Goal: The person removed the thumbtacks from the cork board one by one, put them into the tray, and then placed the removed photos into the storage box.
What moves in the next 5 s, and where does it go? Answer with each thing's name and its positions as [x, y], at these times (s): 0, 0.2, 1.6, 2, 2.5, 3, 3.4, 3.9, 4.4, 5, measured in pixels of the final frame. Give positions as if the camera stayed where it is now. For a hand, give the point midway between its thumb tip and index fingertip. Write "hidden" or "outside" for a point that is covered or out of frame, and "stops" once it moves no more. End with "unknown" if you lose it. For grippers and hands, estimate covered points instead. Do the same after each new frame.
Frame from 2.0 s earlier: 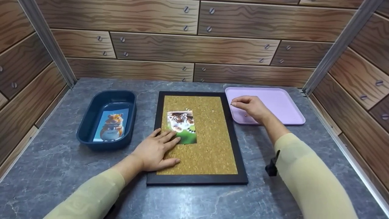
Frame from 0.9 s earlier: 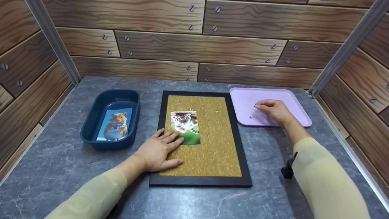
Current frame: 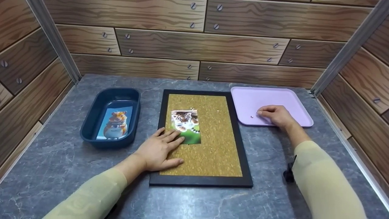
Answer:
right hand: [262, 115] [261, 116] [264, 108] [260, 103] [246, 97] [231, 97] [220, 98] [210, 103] [205, 108] [204, 113]

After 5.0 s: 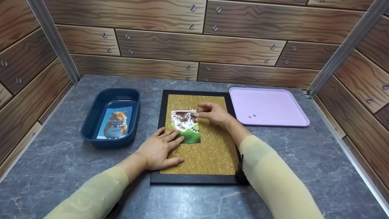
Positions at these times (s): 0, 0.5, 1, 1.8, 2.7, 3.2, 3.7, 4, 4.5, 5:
right hand: [203, 113] [201, 116] [200, 117] [200, 115] [202, 116] [202, 119] [202, 123] [200, 127] stops

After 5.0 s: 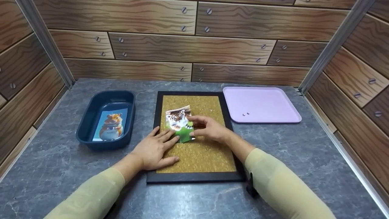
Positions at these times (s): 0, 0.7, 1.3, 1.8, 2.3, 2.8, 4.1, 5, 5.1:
tiger photo: [181, 124] [181, 123] [182, 122] [183, 119] [175, 113] [171, 109] [154, 102] [133, 103] [131, 105]
right hand: [195, 128] [195, 128] [197, 127] [197, 124] [192, 118] [188, 115] [172, 108] [151, 110] [149, 111]

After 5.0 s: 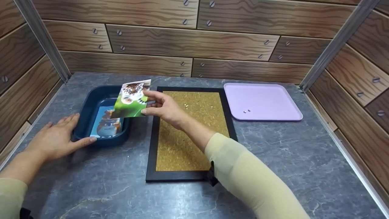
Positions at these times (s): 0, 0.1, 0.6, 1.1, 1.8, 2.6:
tiger photo: [132, 99] [130, 100] [119, 108] [114, 114] [113, 116] [112, 117]
right hand: [150, 106] [148, 107] [138, 113] [132, 118] [129, 121] [124, 124]

